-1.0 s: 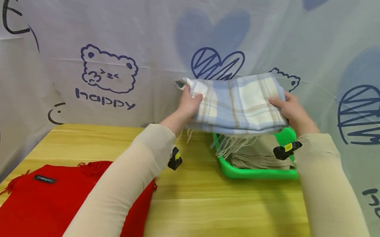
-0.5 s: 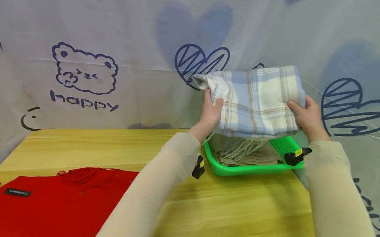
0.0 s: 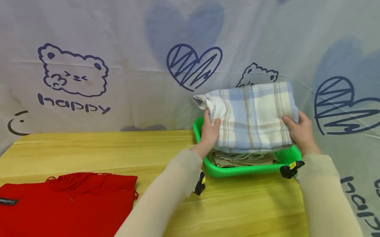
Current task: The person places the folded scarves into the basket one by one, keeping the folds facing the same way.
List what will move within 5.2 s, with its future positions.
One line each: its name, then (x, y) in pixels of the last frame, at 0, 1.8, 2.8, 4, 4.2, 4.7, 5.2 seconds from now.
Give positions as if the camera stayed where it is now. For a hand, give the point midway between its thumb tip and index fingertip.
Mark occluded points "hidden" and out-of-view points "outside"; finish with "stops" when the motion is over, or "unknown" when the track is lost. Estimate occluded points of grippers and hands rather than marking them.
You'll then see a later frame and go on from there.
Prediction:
blue and white plaid scarf: (251, 118) (239, 141) (236, 151) (235, 155) stops
red fringed scarf: (59, 209) (59, 209) (59, 209) (59, 209) (59, 209) (59, 209) (57, 226)
left hand: (211, 111) (218, 139) unknown
right hand: (281, 112) (259, 140) (249, 153) (240, 146) (211, 135) (130, 166) (110, 214)

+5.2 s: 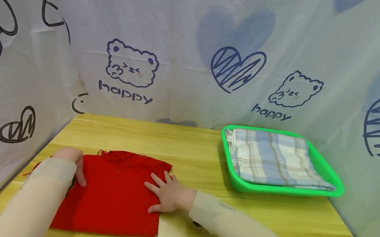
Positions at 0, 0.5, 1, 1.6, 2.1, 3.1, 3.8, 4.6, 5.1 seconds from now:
red fringed scarf: (110, 192) (145, 178) (158, 171) (159, 170) (164, 167) (173, 172) (171, 166) (168, 163) (166, 164)
left hand: (89, 168) (126, 153) (138, 147) (139, 146) (151, 147) (170, 156) (161, 177) (138, 152) (138, 153)
right hand: (147, 193) (177, 178) (187, 169) (186, 170) (185, 173) (179, 182) (183, 169) (197, 163) (202, 153)

